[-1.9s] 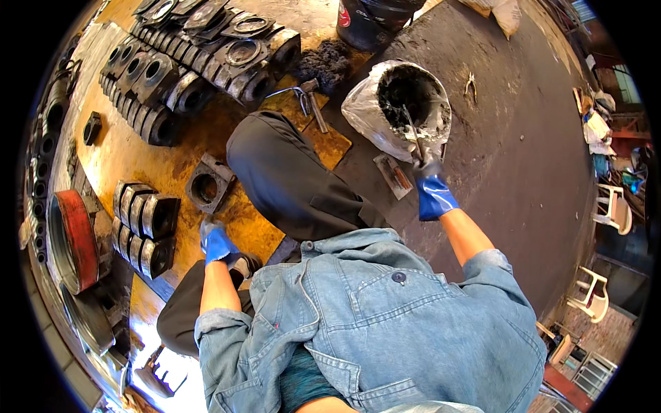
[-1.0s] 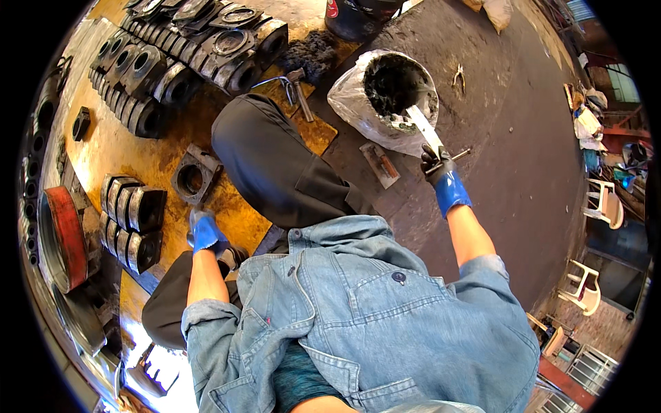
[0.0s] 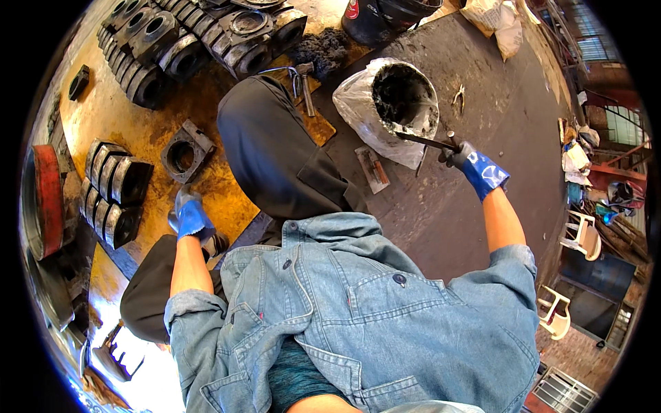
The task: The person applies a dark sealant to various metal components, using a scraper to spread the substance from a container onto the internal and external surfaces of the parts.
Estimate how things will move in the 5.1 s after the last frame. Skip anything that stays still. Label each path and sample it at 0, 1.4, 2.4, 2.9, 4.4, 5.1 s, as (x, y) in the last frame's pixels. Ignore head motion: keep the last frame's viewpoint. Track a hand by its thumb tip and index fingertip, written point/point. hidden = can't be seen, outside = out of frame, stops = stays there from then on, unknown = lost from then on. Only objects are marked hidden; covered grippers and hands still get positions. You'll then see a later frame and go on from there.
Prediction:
long flat metal scraper with crosswise bolt: (427, 141) (440, 134) (452, 132) (432, 133) (401, 108) (395, 103)
right hand: (445, 150)/(441, 153) (454, 147)/(446, 152) (461, 136)/(451, 137) (441, 124)/(435, 127) (419, 121)/(411, 120) (410, 116)/(402, 116)

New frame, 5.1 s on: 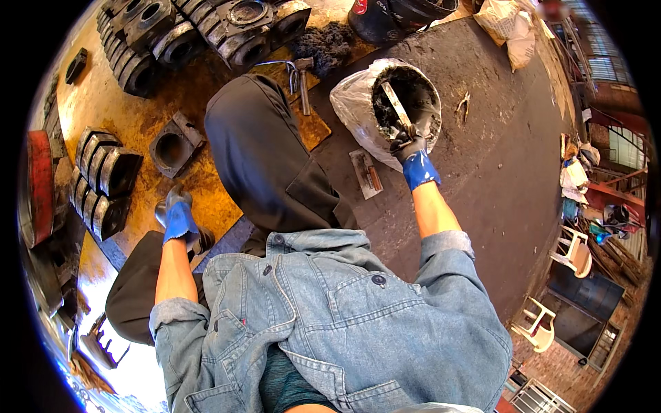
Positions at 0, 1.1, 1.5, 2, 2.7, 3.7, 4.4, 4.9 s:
long flat metal scraper with crosswise bolt: (399, 109) (401, 19) outside (116, 78) (137, 84) (111, 99) (103, 148) (99, 155)
dark greasy metal ring: hidden (379, 6) outside (95, 107) (89, 123) (70, 172) (92, 178) (95, 174)
left hand: (185, 193)/(179, 185) (150, 137)/(147, 130) (140, 89)/(169, 76) (88, 133)/(105, 108) (89, 140)/(96, 127) (81, 181)/(77, 152) (94, 165)/(101, 140) (98, 164)/(98, 145)
right hand: (413, 124)/(405, 123) (426, 58)/(407, 52) outside (161, 50)/(144, 80) (176, 60)/(169, 74) (153, 80)/(146, 94) (134, 129)/(141, 142) (131, 140)/(135, 157)

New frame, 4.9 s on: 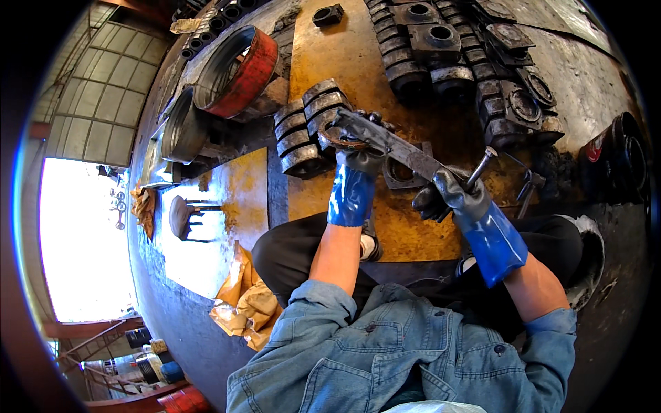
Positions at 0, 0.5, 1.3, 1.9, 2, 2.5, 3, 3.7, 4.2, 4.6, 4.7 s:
long flat metal scraper with crosswise bolt: (393, 146) (404, 132) (411, 121) (411, 129) (423, 116) (411, 144) (426, 149) (430, 152) (447, 116) (595, 111) (623, 164)
dark greasy metal ring: (345, 136) (357, 144) (372, 131) (363, 122) (356, 111) (335, 107) (359, 118) (359, 123) (373, 129) (383, 129) (373, 126)
left hand: (355, 133)/(364, 117) (395, 149)/(394, 138) (377, 128)/(386, 120) (374, 128)/(382, 114) (364, 127)/(373, 112) (336, 120)/(342, 113) (338, 117)/(349, 109) (334, 119)/(345, 110) (351, 124)/(361, 116) (379, 141)/(387, 138) (366, 140)/(373, 135)
right hand: (442, 172)/(423, 179) (453, 163)/(437, 166) (466, 164)/(441, 148) (459, 154)/(438, 157) (471, 149)/(446, 148) (457, 155)/(443, 156) (467, 155)/(454, 157) (473, 151)/(456, 166) (502, 133)/(478, 142) (621, 177)/(610, 172) (625, 213)/(615, 207)

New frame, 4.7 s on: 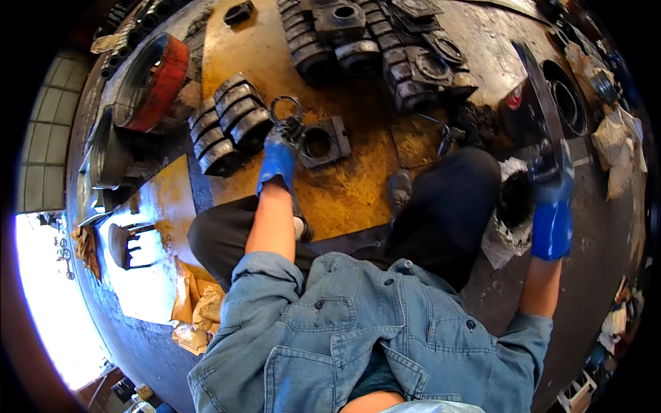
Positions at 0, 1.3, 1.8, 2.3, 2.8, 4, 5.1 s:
long flat metal scraper with crosswise bolt: (542, 98) (513, 264) (514, 277) (379, 45) (310, 41) (290, 66) (283, 84)
dark greasy metal ring: (286, 110) (295, 124) (311, 117) (264, 70) (285, 65) (264, 57) (251, 93)
left hand: (281, 125)/(286, 119) (297, 154)/(295, 141) (314, 135)/(317, 128) (256, 88)/(262, 80) (273, 72)/(272, 72) (262, 84)/(261, 74) (240, 91)/(239, 88)
right hand: (554, 141)/(541, 137) (505, 279)/(501, 271) (514, 294)/(510, 283) (426, 75)/(397, 80) (339, 60)/(324, 67) (329, 82)/(323, 79) (341, 120)/(316, 89)

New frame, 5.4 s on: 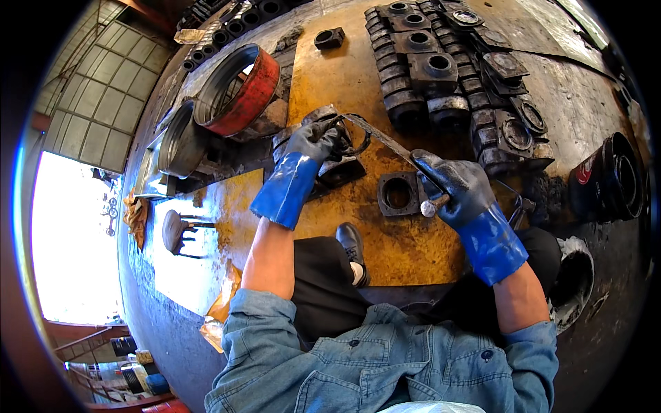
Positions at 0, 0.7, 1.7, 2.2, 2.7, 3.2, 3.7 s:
long flat metal scraper with crosswise bolt: (390, 144) (400, 140) (412, 141) (402, 150) (389, 155) (383, 144) (403, 134)
dark greasy metal ring: (350, 134) (346, 119) (349, 104) (351, 111) (343, 111) (342, 105) (351, 108)
left hand: (337, 132)/(335, 131) (335, 124)/(335, 118) (334, 115)/(343, 108) (349, 129)/(357, 121) (326, 118)/(341, 114) (329, 121)/(340, 114) (339, 115)/(346, 108)
right hand: (433, 192)/(421, 160) (426, 175)/(421, 169) (450, 159)/(435, 165) (453, 157)/(449, 162) (443, 165)/(428, 168) (444, 159)/(428, 167) (438, 168)/(434, 161)

